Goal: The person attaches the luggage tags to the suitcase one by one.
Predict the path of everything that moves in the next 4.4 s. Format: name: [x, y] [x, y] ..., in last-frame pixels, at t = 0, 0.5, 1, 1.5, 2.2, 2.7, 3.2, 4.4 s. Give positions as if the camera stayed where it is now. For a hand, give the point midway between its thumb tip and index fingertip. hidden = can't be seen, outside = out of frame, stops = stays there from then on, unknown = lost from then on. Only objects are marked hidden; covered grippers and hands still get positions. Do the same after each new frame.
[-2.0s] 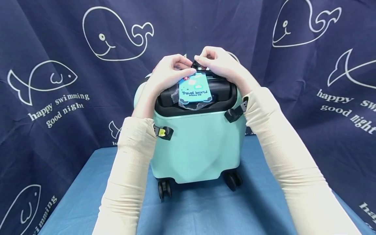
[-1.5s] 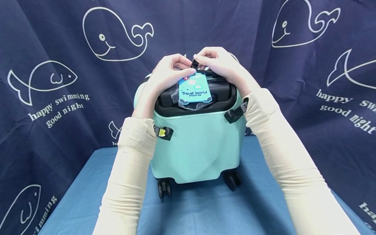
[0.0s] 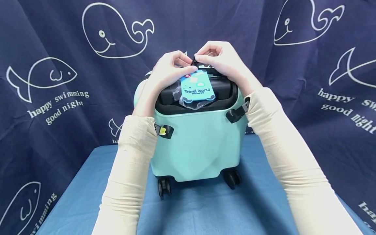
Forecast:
left hand: [196, 65] [196, 65] [197, 66] [195, 65] [195, 66] [187, 59] [199, 97] [193, 99]

